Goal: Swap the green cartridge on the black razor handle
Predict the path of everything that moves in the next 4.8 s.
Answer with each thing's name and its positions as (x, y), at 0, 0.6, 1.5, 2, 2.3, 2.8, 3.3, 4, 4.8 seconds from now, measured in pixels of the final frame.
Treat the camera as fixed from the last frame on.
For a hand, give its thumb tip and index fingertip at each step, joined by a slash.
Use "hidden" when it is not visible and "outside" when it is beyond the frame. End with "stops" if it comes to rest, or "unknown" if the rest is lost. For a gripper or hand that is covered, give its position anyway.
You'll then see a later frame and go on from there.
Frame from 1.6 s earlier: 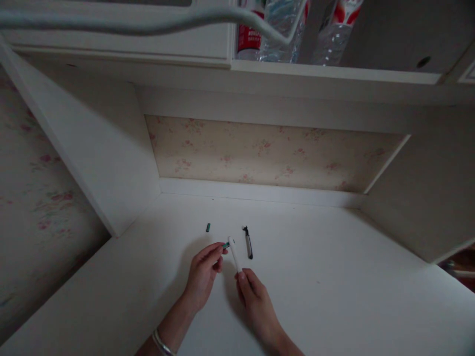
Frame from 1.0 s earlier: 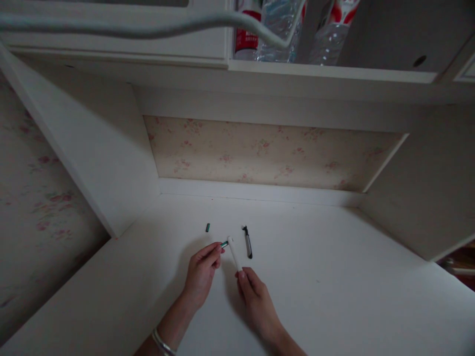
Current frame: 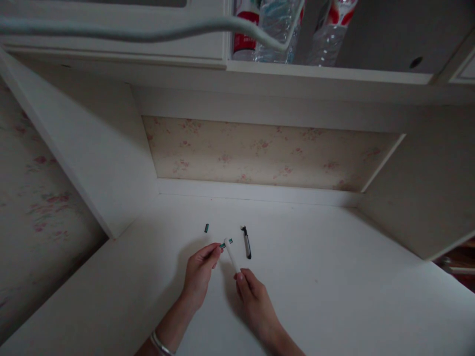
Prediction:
right hand: (238, 274)/(234, 286) (239, 273)/(234, 283) (241, 270)/(237, 282) (237, 274)/(233, 285) (238, 273)/(234, 285) (239, 273)/(236, 285) (239, 272)/(236, 284) (240, 274)/(233, 274) (236, 280)/(230, 284)

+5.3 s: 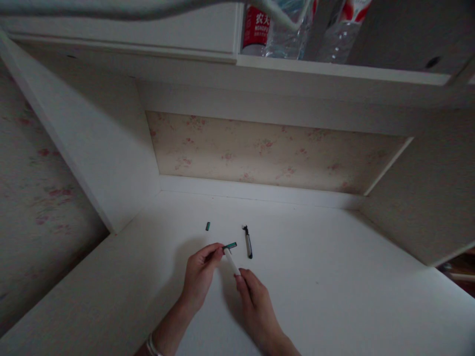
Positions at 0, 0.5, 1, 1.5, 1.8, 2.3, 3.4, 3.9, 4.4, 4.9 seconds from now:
white toothbrush: (237, 274) (237, 274) (243, 269) (243, 269) (236, 274) (238, 271) (244, 269) (302, 246) (311, 255) (312, 257)
green razor cartridge: (230, 246) (231, 247) (231, 245) (232, 247) (234, 250) (233, 249) (231, 247) (233, 249) (234, 251) (238, 256)
left hand: (223, 249)/(224, 246) (222, 249)/(226, 247) (223, 249)/(227, 248) (224, 249)/(227, 247) (226, 250)/(228, 249) (226, 250)/(228, 248) (224, 250)/(226, 248) (225, 251)/(228, 248) (227, 252)/(230, 252) (232, 255)/(235, 255)
right hand: (239, 277)/(232, 282) (237, 277)/(230, 282) (242, 272)/(235, 280) (243, 273)/(236, 278) (237, 276)/(229, 282) (238, 274)/(231, 281) (244, 270)/(236, 276) (301, 245)/(297, 242) (310, 249)/(309, 257) (259, 259)/(255, 246)

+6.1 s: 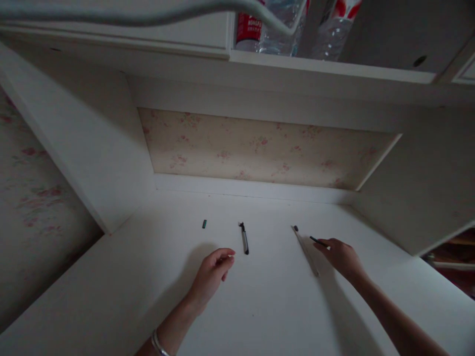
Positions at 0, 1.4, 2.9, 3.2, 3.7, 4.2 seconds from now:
green razor cartridge: (204, 223) (205, 223) (222, 246) (222, 246) (225, 249) (227, 251)
black razor handle: (244, 238) (244, 238) (244, 268) (241, 274) (241, 276) (240, 279)
left hand: (234, 256)/(236, 254) (204, 228)/(210, 218) (215, 250)/(219, 241) (215, 251)/(220, 241) (218, 255)/(223, 244) (221, 259)/(226, 246)
right hand: (316, 244)/(315, 243) (275, 242)/(270, 248) (246, 248)/(239, 257) (238, 257)/(231, 269) (236, 260)/(232, 274) (235, 261)/(231, 276)

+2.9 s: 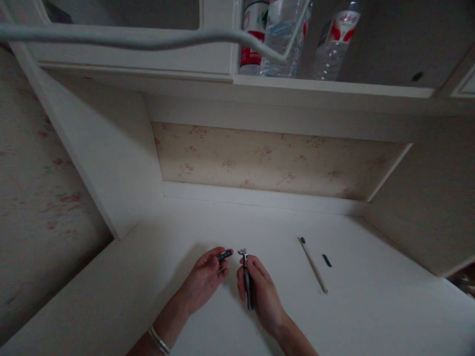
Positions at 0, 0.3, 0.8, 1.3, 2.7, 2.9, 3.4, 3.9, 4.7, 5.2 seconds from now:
green razor cartridge: (225, 255) (225, 256) (227, 258) (230, 261) (230, 263) (231, 263) (231, 262) (231, 263) (232, 265) (230, 267)
black razor handle: (247, 280) (244, 286) (244, 288) (243, 290) stops
left hand: (218, 259)/(222, 250) (219, 260)/(223, 250) (221, 265)/(227, 253) (224, 268)/(230, 256) (225, 268)/(229, 257) (225, 269)/(229, 258) (225, 269)/(229, 258) (226, 272)/(230, 257) (226, 275)/(232, 259) (225, 276)/(231, 262)
right hand: (249, 259)/(242, 267) (241, 268)/(234, 280) (239, 271)/(235, 285) (238, 271)/(234, 287) (237, 273)/(232, 290) (236, 273)/(230, 288) (236, 272)/(231, 287) (236, 274)/(233, 290) stops

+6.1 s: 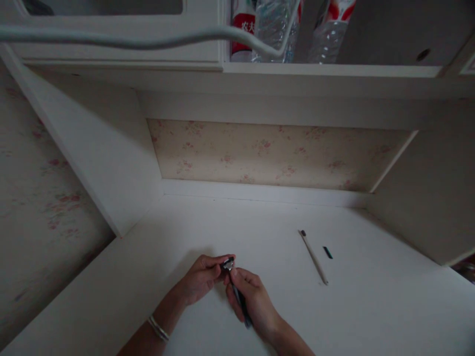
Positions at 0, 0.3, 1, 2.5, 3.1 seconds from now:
green razor cartridge: (227, 262) (226, 264) (227, 262) (230, 254) (280, 235)
black razor handle: (238, 294) (239, 296) (237, 293) (232, 286) (292, 250)
left hand: (222, 270)/(232, 258) (221, 272)/(231, 261) (222, 266)/(229, 257) (226, 257)/(230, 255) (230, 259)/(232, 253)
right hand: (234, 266)/(224, 284) (235, 266)/(227, 286) (235, 266)/(227, 292) (230, 268)/(220, 269) (287, 250)/(286, 251)

